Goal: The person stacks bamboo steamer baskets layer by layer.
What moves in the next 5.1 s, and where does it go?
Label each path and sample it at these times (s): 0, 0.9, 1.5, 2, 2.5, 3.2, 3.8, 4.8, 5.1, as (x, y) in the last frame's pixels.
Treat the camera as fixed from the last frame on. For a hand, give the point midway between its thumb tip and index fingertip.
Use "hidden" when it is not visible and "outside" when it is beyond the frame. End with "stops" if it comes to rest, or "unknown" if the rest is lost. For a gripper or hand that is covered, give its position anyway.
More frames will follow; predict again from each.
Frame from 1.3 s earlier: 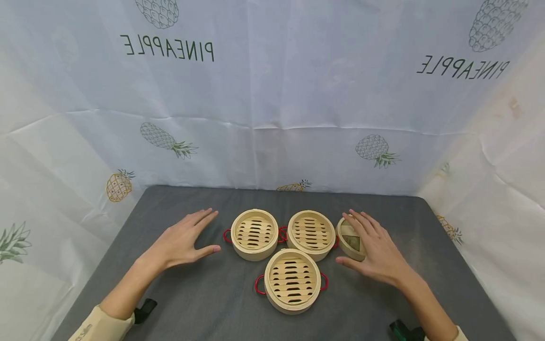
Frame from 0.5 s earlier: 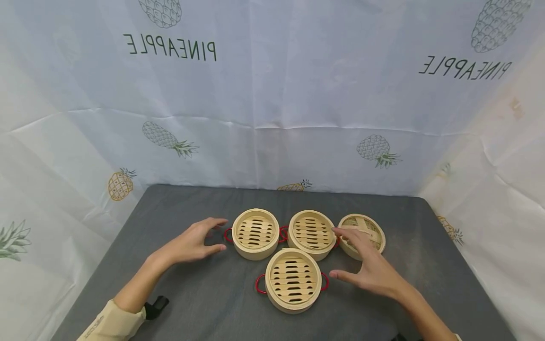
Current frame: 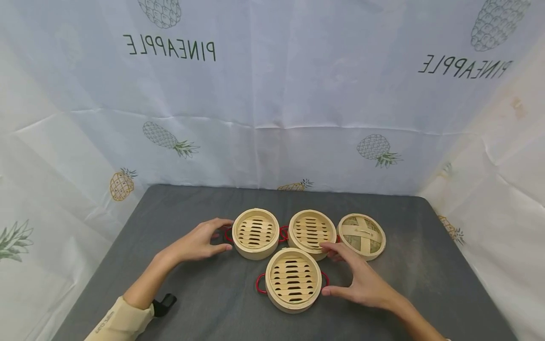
bamboo steamer basket with red handles: (293, 280) (293, 280) (293, 280) (291, 282) (293, 282) (296, 272) (294, 247) (286, 236) (284, 235)
right hand: (323, 270) (309, 282) (300, 285) (297, 285) (299, 284) (302, 273) (302, 249) (294, 238) (293, 237)

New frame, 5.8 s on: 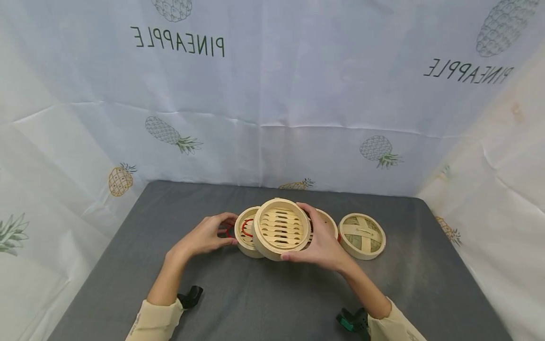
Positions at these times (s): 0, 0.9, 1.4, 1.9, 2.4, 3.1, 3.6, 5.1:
bamboo steamer basket with red handles: (281, 229) (271, 224) (265, 220) (262, 220) stops
right hand: (289, 230) (278, 224) (272, 221) (269, 221) (266, 220) stops

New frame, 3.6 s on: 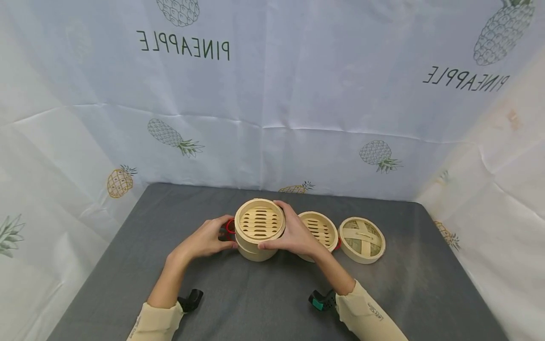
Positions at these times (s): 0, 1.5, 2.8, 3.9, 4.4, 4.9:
right hand: (266, 222) (265, 222) (291, 220) (314, 224) (314, 232) unknown

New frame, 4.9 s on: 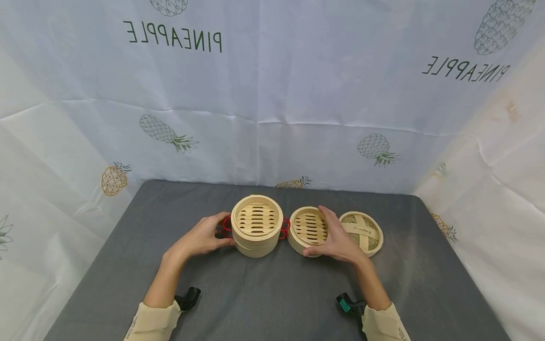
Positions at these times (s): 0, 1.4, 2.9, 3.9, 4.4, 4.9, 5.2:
bamboo steamer basket with red handles: hidden (312, 231) (320, 234) (319, 224) (318, 221) stops

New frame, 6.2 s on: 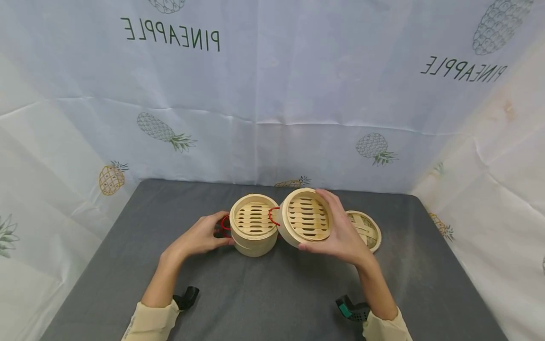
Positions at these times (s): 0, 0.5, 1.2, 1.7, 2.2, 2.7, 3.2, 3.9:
bamboo steamer basket with red handles: (306, 218) (302, 215) (292, 210) (284, 208) (280, 208) (275, 208) (268, 207) (262, 206)
right hand: (307, 219) (303, 216) (294, 210) (286, 209) (281, 208) (275, 208) (268, 207) (263, 207)

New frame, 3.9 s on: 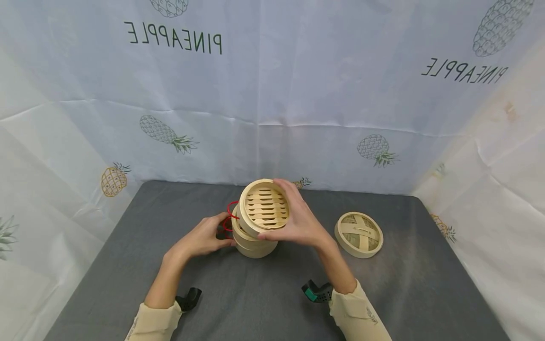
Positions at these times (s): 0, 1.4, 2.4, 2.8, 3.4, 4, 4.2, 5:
right hand: (265, 208) (256, 208) (254, 207) (254, 207) (254, 207) (256, 203) (260, 203) (282, 206)

